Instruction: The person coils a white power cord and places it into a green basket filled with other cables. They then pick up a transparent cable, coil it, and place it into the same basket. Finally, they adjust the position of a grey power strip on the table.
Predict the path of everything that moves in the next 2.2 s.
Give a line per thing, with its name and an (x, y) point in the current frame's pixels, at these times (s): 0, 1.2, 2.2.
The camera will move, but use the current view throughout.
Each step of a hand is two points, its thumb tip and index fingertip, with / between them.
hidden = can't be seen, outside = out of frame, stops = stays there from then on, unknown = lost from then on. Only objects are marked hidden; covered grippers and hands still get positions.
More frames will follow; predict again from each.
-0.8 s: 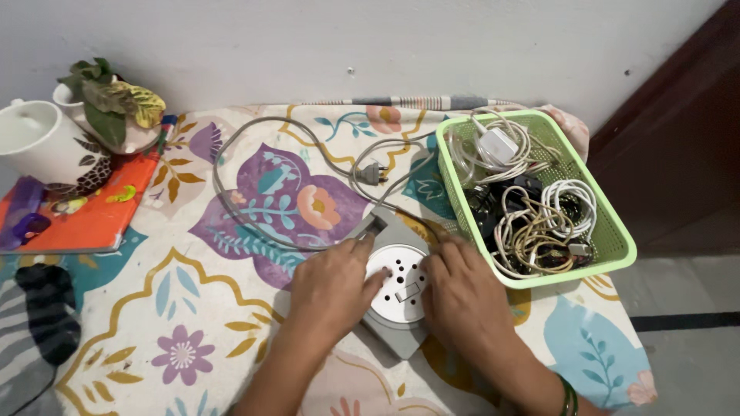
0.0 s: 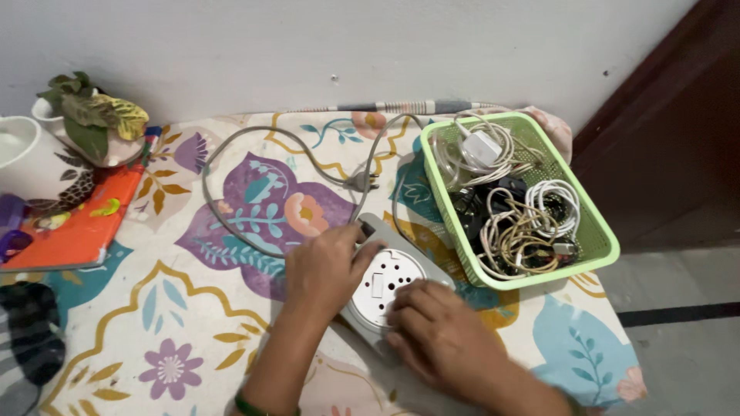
left hand: (378, 244)/(357, 244) (334, 271)/(349, 254) (366, 293)/(352, 254)
right hand: (391, 342)/(394, 326) (373, 320)/(391, 275) (417, 323)/(418, 293)

